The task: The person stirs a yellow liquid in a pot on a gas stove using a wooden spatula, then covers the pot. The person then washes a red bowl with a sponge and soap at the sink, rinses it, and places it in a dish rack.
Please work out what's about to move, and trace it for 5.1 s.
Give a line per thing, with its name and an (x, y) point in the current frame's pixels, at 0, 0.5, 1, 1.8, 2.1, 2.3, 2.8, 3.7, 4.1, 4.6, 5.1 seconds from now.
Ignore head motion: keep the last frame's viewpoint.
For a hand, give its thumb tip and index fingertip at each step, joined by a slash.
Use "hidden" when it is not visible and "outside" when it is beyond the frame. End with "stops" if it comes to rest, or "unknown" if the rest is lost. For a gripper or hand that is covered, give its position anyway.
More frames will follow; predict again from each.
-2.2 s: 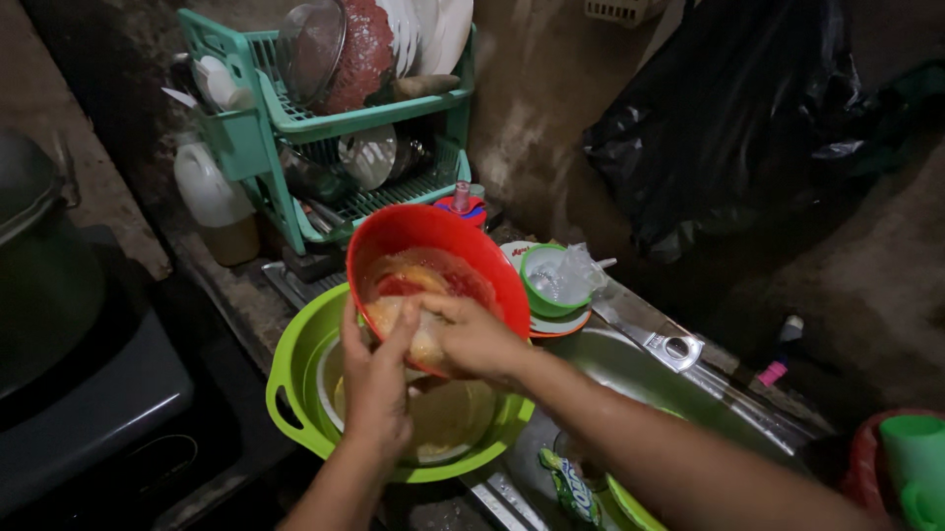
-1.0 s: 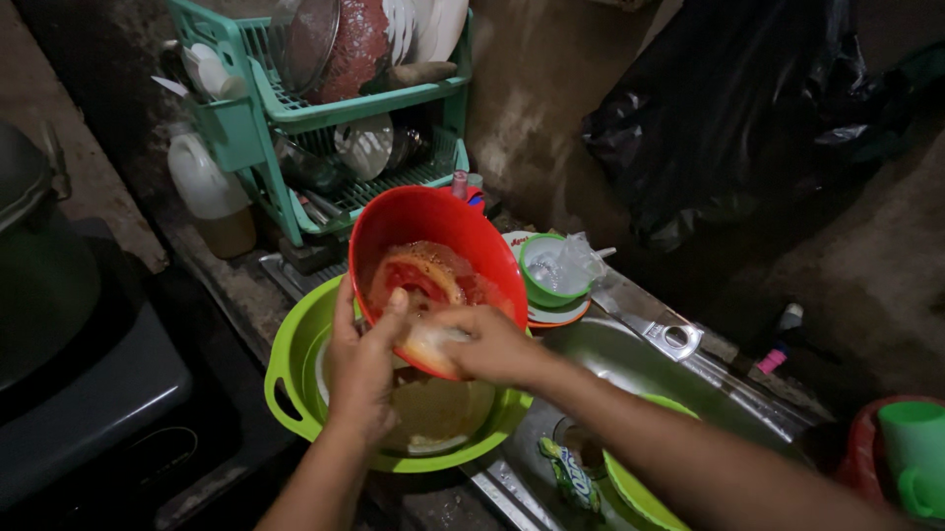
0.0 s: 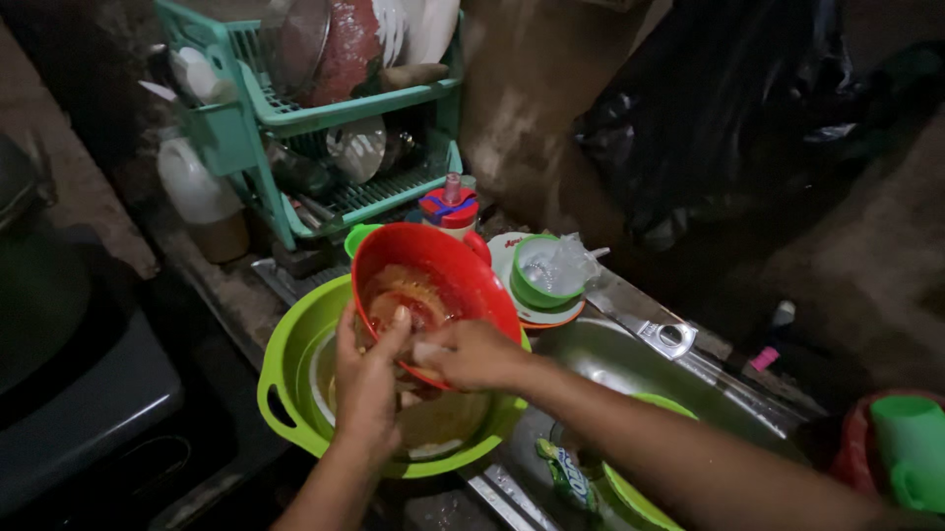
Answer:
red plastic bowl: (434, 302) (436, 293) (414, 304) (400, 267) (406, 275) (404, 279) (449, 306) (465, 302) (472, 305) (477, 307) (458, 301)
soapy yellowish sponge: (427, 351) (443, 349) (431, 361) (414, 330) (423, 331) (432, 313) (407, 276) (399, 253) (406, 251) (421, 252) (411, 251)
left hand: (400, 309)/(363, 295) (408, 294)/(359, 288) (364, 296)/(375, 299) (368, 290)/(339, 265) (379, 309)/(341, 268) (367, 307)/(341, 259) (398, 317)/(399, 298) (391, 287)/(411, 297) (394, 288)/(424, 300) (397, 287)/(418, 298) (381, 284)/(393, 285)
right hand: (419, 358)/(423, 363) (449, 375)/(418, 343) (454, 399)/(429, 377) (444, 375)/(412, 344) (435, 366)/(406, 346) (444, 390)/(439, 347) (420, 315)/(405, 293) (410, 261)/(402, 237) (420, 257)/(410, 234) (426, 248)/(418, 228) (423, 252)/(423, 225)

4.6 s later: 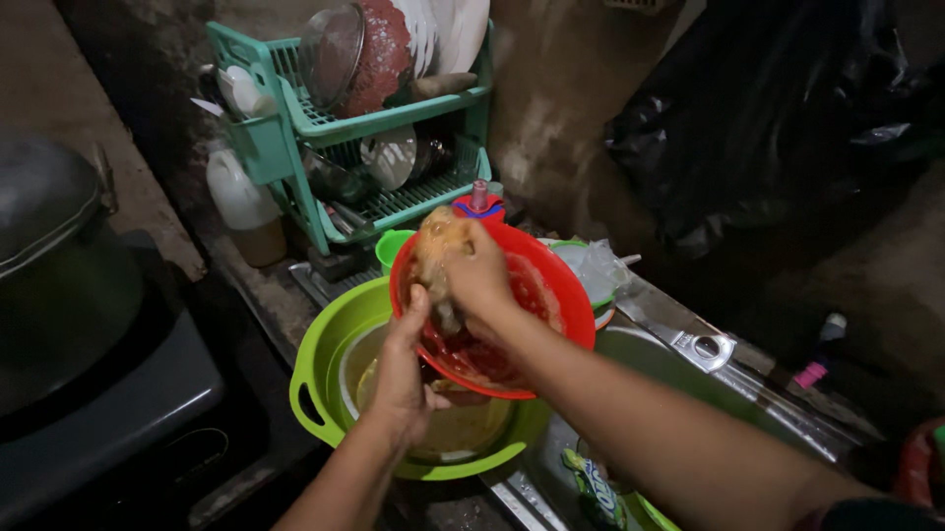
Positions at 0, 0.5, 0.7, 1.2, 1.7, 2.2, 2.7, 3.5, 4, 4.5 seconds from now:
red plastic bowl: (493, 308) (473, 302) (471, 299) (580, 325) (727, 393) (739, 401) (747, 408) (718, 379) (711, 381) (726, 382)
soapy yellowish sponge: (439, 254) (429, 252) (400, 279) (589, 288) (651, 424) (708, 408) (669, 355) (667, 432) (663, 439) (661, 416)
left hand: (414, 288)/(435, 299) (397, 284)/(410, 286) (397, 283)/(427, 287) (526, 288)/(539, 283) (671, 352)/(670, 335) (696, 375)/(675, 349) (698, 382)/(671, 353) (672, 367)/(640, 324) (668, 370)/(633, 329) (681, 372)/(646, 322)
right hand: (444, 250)/(437, 230) (441, 254)/(441, 227) (411, 300)/(398, 281) (588, 326)/(578, 310) (659, 445)/(650, 413) (697, 433)/(700, 378) (682, 368)/(681, 336) (684, 445)/(662, 409) (689, 444)/(668, 417) (655, 419)/(636, 403)

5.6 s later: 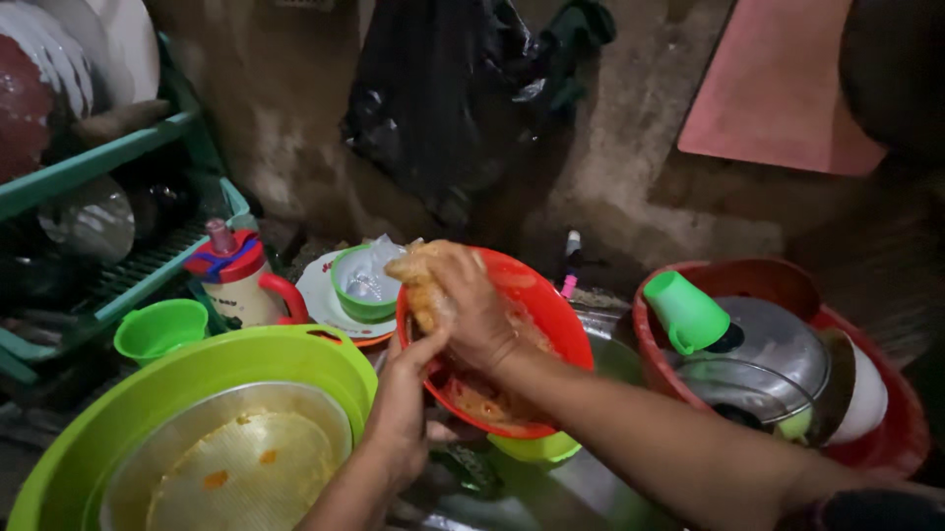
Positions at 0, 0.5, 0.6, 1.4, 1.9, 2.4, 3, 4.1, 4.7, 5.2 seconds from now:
red plastic bowl: (496, 342) (477, 357) (470, 346) (487, 345) (489, 360) (483, 370) (486, 367) (441, 334) (446, 337) (456, 347)
soapy yellowish sponge: (422, 280) (423, 269) (459, 261) (482, 259) (439, 256) (420, 275) (432, 261) (462, 273) (401, 338) (400, 353)
left hand: (441, 325)/(426, 308) (423, 354)/(416, 301) (430, 355)/(420, 290) (450, 337)/(453, 269) (439, 338)/(445, 279) (431, 345)/(442, 301) (433, 347)/(435, 288) (384, 337)/(381, 288) (383, 335)/(380, 298) (388, 330)/(390, 308)
right hand: (431, 297)/(419, 261) (427, 293)/(409, 261) (455, 274)/(450, 244) (487, 228)/(486, 234) (422, 280)/(421, 269) (409, 297)/(403, 280) (415, 280)/(411, 266) (441, 308)/(452, 242) (402, 352)/(382, 330) (409, 375)/(401, 329)

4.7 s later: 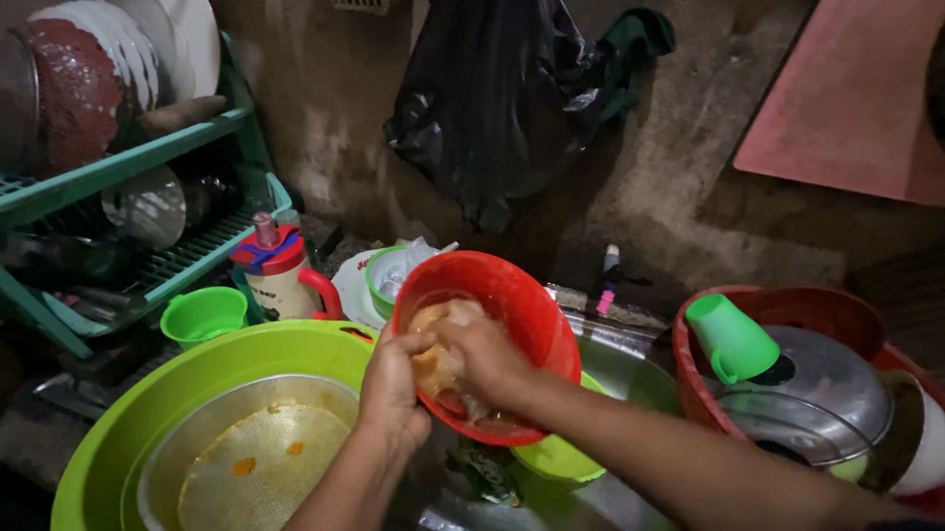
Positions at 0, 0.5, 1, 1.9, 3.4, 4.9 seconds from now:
red plastic bowl: (486, 345) (495, 356) (480, 365) (520, 401) (484, 400) (494, 402)
soapy yellowish sponge: (440, 342) (437, 357) (461, 394) (555, 255) (504, 304) (551, 301)
left hand: (424, 338)/(422, 300) (430, 333)/(431, 311) (428, 333)/(431, 310) (472, 334)/(479, 353) (461, 330)/(482, 325) (438, 320)/(460, 317)
right hand: (439, 357)/(422, 333) (445, 380)/(440, 333) (448, 409)/(449, 408) (543, 282)/(537, 232) (509, 314)/(490, 291) (533, 299)/(515, 289)

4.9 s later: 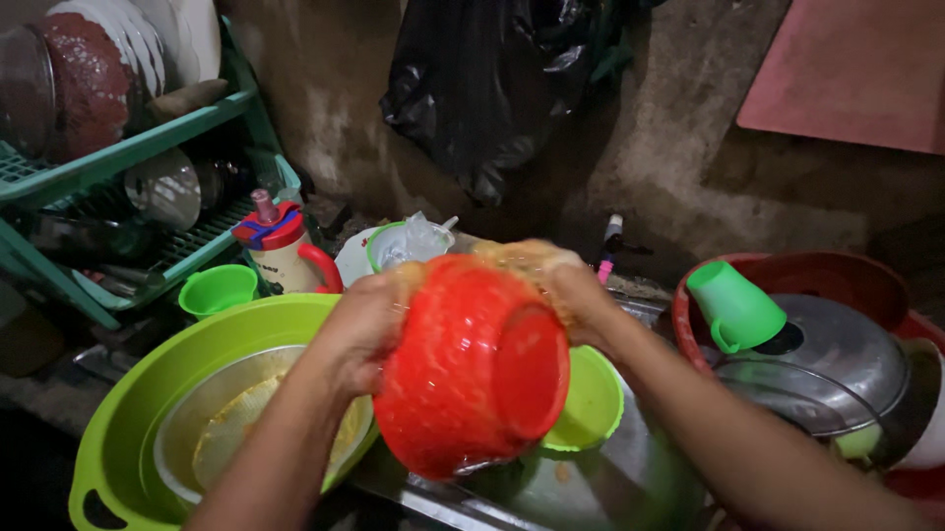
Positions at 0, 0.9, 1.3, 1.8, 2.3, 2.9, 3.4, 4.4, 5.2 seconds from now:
red plastic bowl: (471, 366) (455, 366) (443, 352) (448, 330) (450, 312) (475, 371) (499, 352) (478, 365) (234, 306)
soapy yellowish sponge: (529, 265) (497, 281) (511, 294) (527, 287) (538, 281) (514, 258) (539, 229) (481, 228) (216, 322)
left hand: (415, 286)/(437, 283) (396, 288)/(419, 280) (381, 281)/(407, 274) (397, 249)/(430, 253) (397, 227)/(425, 227) (453, 255)/(470, 262) (478, 253)/(495, 265) (438, 269)/(457, 288) (145, 314)/(171, 283)
right hand: (510, 264)/(494, 254) (490, 308)/(496, 264) (501, 321)/(513, 281) (511, 321)/(527, 273) (529, 315)/(539, 264) (494, 306)/(501, 250) (520, 245)/(520, 213) (467, 253)/(471, 222) (190, 366)/(178, 336)

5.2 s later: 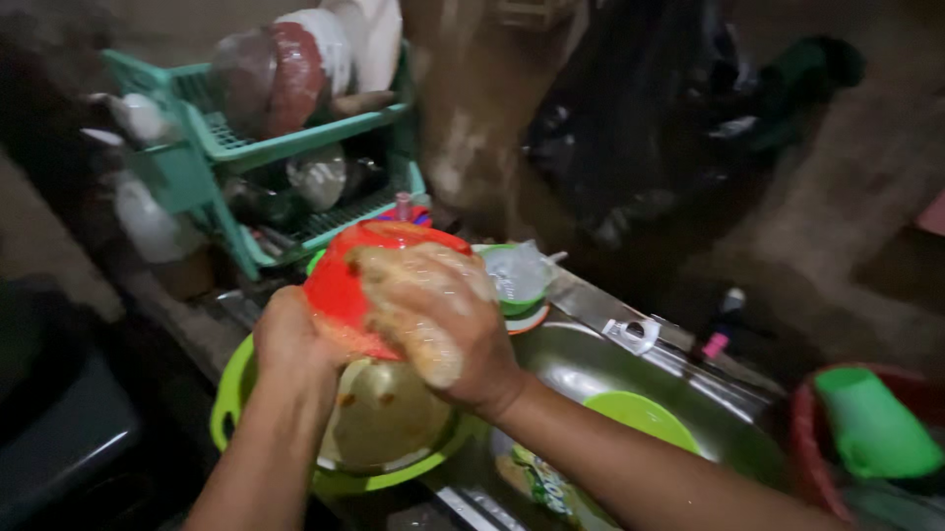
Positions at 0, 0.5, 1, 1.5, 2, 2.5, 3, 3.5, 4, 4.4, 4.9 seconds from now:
red plastic bowl: (376, 286) (342, 337) (336, 348) (320, 327) (362, 373) (352, 384) (382, 392) stops
soapy yellowish sponge: (411, 302) (401, 251) (317, 247) (361, 268) (436, 271) (407, 353) (380, 401) stops
left hand: (322, 276)/(345, 256) (233, 259)/(263, 266) (268, 263)/(293, 274) (239, 262)/(264, 265) (368, 349)/(372, 342) (393, 427)/(401, 414) (461, 377)/(457, 361) (537, 459)/(542, 452) (528, 443)/(535, 441) (519, 434)/(526, 434) (549, 455)/(548, 440)
right hand: (382, 332)/(385, 306) (369, 224)/(351, 230) (294, 264)/(283, 243) (346, 254)/(337, 256) (428, 244)/(422, 253) (419, 317)/(409, 322) (562, 381)/(567, 370) (613, 451)/(609, 455) (518, 436)/(508, 435) (593, 430)/(595, 438) (512, 413)/(513, 417)

